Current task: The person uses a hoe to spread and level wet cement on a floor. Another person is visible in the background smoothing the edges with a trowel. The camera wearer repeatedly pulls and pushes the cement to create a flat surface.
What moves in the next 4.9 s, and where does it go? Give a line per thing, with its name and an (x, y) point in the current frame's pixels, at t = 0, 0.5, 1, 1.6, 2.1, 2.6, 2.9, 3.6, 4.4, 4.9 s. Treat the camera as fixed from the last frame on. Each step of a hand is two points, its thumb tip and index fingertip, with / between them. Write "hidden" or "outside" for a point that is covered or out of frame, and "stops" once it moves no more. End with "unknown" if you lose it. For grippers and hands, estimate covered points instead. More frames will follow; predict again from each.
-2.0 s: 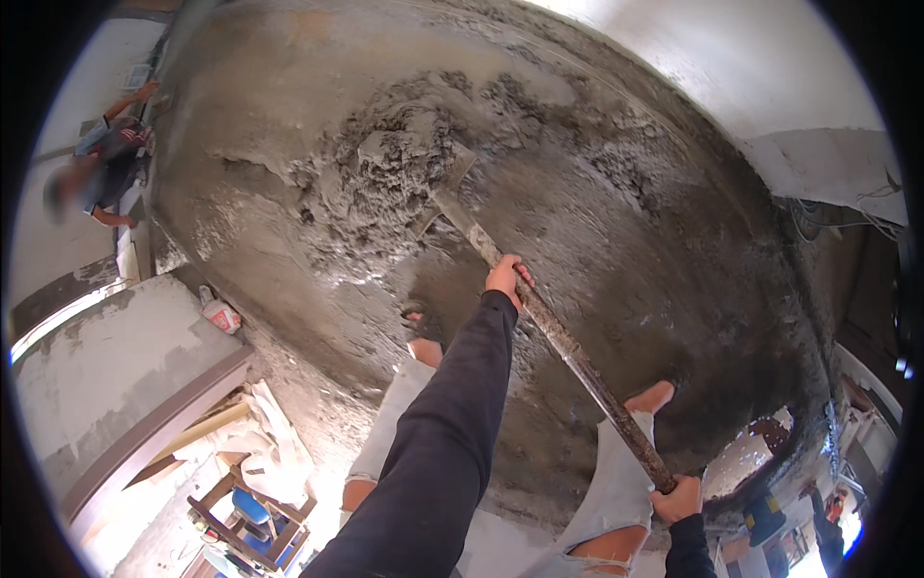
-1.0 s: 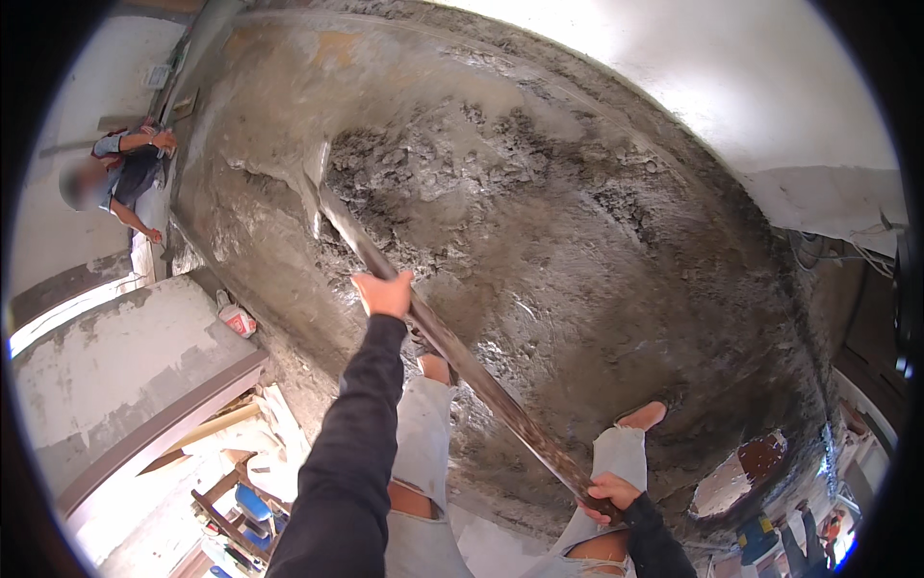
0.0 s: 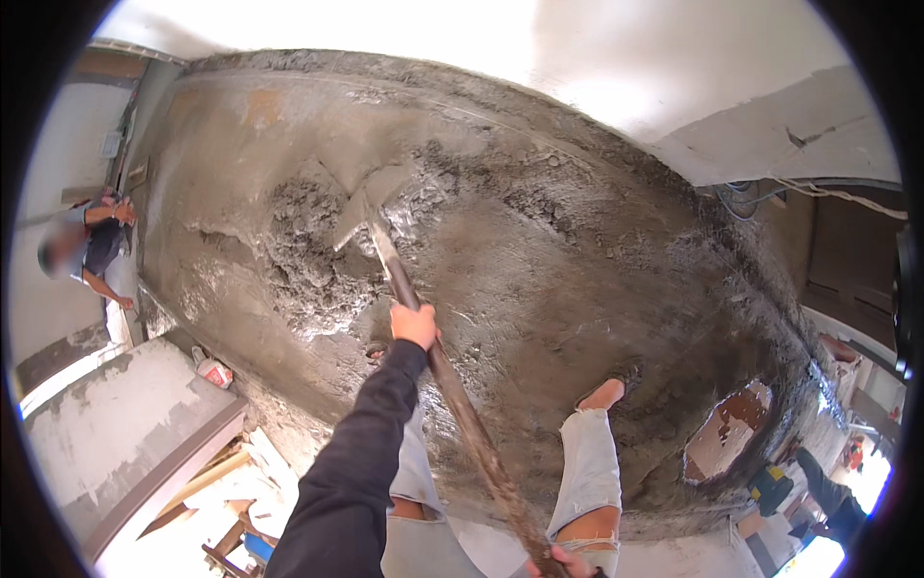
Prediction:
long wooden-handled shovel: (442, 370) (512, 347) (537, 402) (623, 440) (615, 453) (674, 392) (704, 369) (671, 363) (666, 342) (624, 331)
left hand: (429, 306)/(423, 314) (495, 278)/(477, 281) (528, 344)/(512, 346) (619, 408)/(612, 411) (601, 425)/(596, 427) (695, 418)/(690, 422) (717, 383)/(712, 386) (695, 384)/(692, 387) (685, 361)/(683, 366) (647, 346)/(643, 349)
right hand: (556, 543)/(534, 569) (585, 539)/(561, 568) outside outside outside (607, 577)/outside (621, 529)/(621, 538) (654, 529)/(655, 530) (629, 517)/(629, 521) (647, 503)/(651, 504)

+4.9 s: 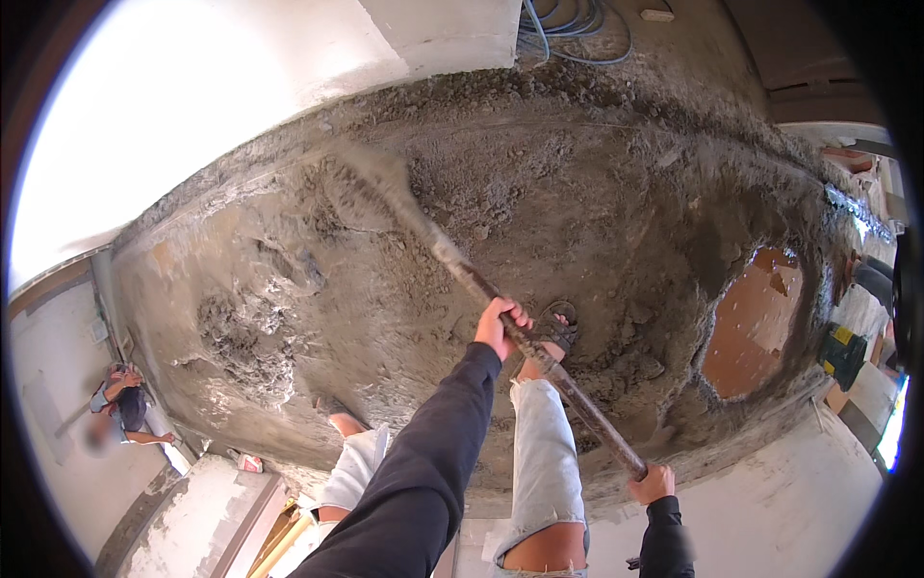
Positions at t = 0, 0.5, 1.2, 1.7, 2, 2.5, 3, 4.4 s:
long wooden-handled shovel: (485, 293) (532, 263) (429, 300) (682, 300) (706, 260) (688, 276) (657, 270) (607, 223)
left hand: (511, 302)/(508, 308) (556, 279)/(556, 287) (441, 298)/(442, 309) (717, 305)/(719, 312) (733, 250)/(738, 259) (715, 267)/(720, 276) (680, 262)/(680, 269) (627, 207)/(633, 214)
right hand: (633, 479)/(643, 476) (624, 489)/(632, 493) (636, 471)/(649, 462) (815, 505)/(825, 501) unknown

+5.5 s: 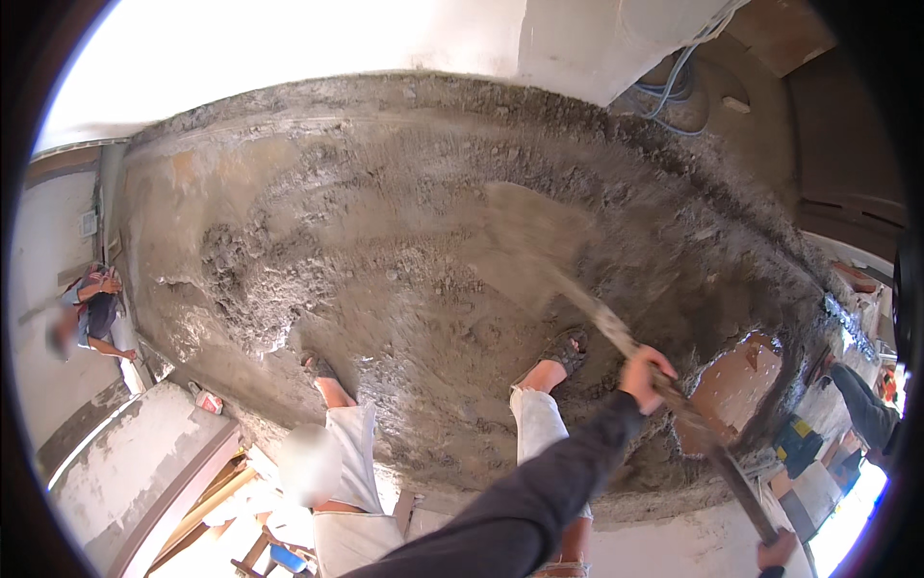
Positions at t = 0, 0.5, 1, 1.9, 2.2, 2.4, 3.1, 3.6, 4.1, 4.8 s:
long wooden-handled shovel: (627, 344) (582, 341) (324, 322) (235, 389) (252, 379) (291, 336) (362, 260) (239, 285) (249, 370) (242, 344)
left hand: (650, 351)/(647, 357) (600, 340)/(600, 347) (317, 297)/(318, 302) (231, 365)/(231, 375) (233, 360)/(238, 361) (304, 332)/(307, 337) (354, 237)/(359, 241) (233, 259)/(236, 261) (248, 325)/(250, 338) (248, 335)/(255, 336)
right hand: (767, 534)/(776, 527) (787, 532)/(799, 516) (517, 456)/(528, 443) (331, 480)/(347, 469) (405, 469)/(421, 454) (517, 495)/(540, 482) (575, 448)/(602, 425) (375, 416)/(377, 390) (343, 529)/(350, 499) (375, 528)/(386, 509)

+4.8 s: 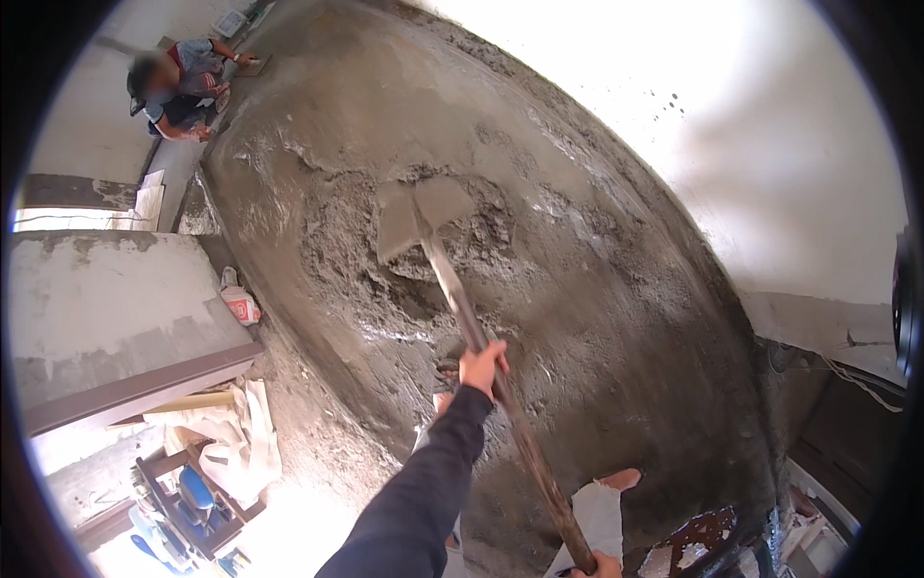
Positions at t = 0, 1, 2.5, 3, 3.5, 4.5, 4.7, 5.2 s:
long wooden-handled shovel: (479, 344) (465, 328) (362, 291) (459, 399) (508, 412) (563, 444) (500, 391) (428, 327)
left hand: (499, 342)/(496, 344) (485, 367)/(457, 352) (378, 298)/(351, 295) (494, 428)/(461, 419) (532, 409)/(529, 417) (599, 455)/(605, 463) (494, 353)/(497, 363) (417, 298)/(401, 304)
right hand: (572, 568)/(576, 553) (496, 528)/(509, 521) (408, 450)/(418, 458) (552, 572)/(559, 577) outside outside (581, 549)/(591, 545) (530, 500)/(536, 502)

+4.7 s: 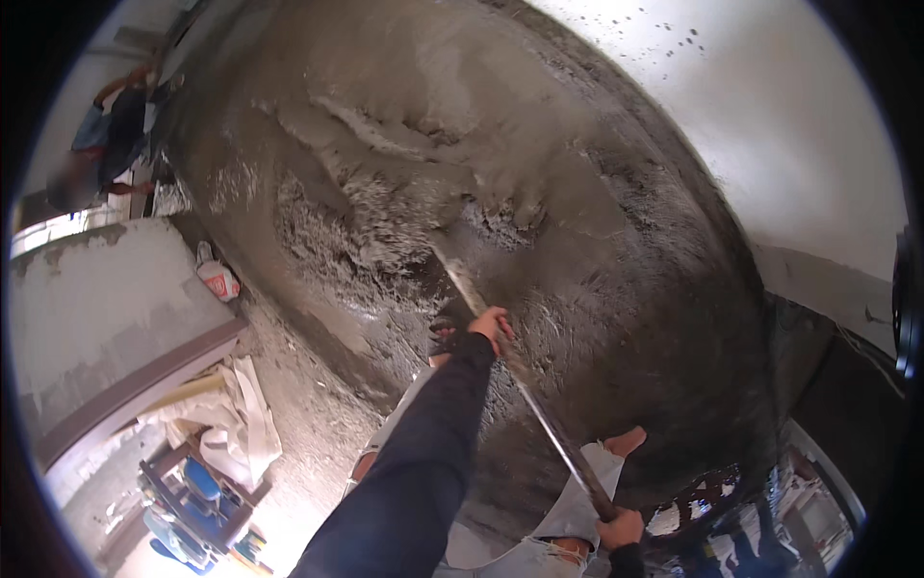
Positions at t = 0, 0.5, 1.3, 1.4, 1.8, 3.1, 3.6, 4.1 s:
long wooden-handled shovel: (508, 351) (424, 284) (670, 440) (687, 454) (721, 412) (665, 391) (665, 412) (694, 413)
left hand: (499, 308)/(503, 319) (410, 251)/(392, 259) (689, 455)/(687, 457) (703, 463)/(702, 466) (736, 415)/(738, 425) (675, 404)/(667, 400) (681, 427)/(675, 421) (724, 420)/(723, 426)
right hand: (600, 521)/(610, 516) (548, 473)/(553, 474) outside outside (756, 547)/(765, 538) (714, 555)/(718, 556) (704, 572)/(706, 571) (738, 573)/(749, 564)

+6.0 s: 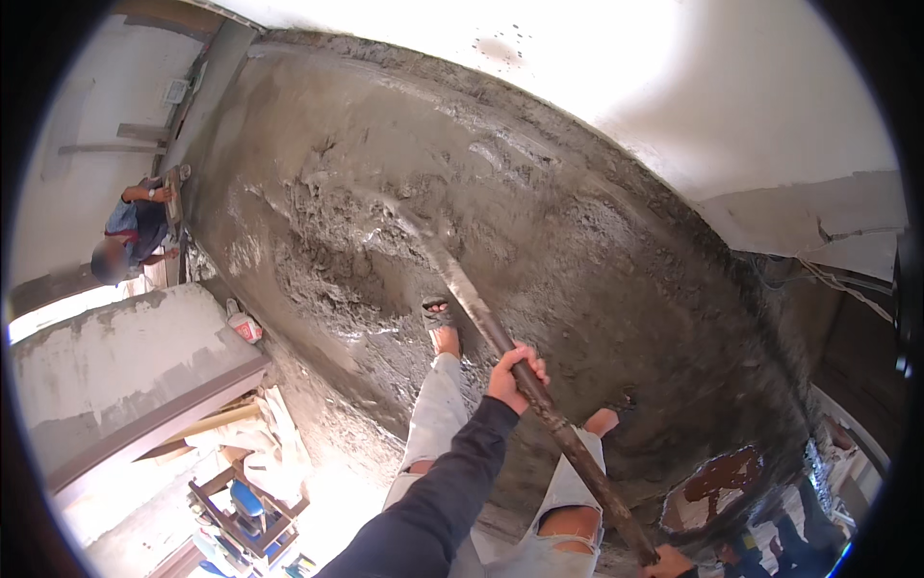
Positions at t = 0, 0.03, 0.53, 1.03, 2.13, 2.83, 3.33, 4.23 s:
long wooden-handled shovel: (502, 342) (506, 342) (626, 379) (459, 285) (403, 296) (594, 353) (514, 236) (349, 293)
left hand: (523, 343)/(522, 354) (531, 344)/(531, 354) (648, 380)/(648, 386) (445, 258)/(447, 264) (421, 299)/(400, 305) (615, 352)/(617, 359) (505, 217)/(507, 222) (347, 271)/(347, 277)
right hand: (642, 571)/(646, 563) (646, 571)/(651, 561) (728, 565)/(740, 556) (605, 412)/(621, 398) (563, 460)/(575, 464) (689, 542)/(702, 531) (693, 362)/(710, 347) (460, 402)/(479, 393)

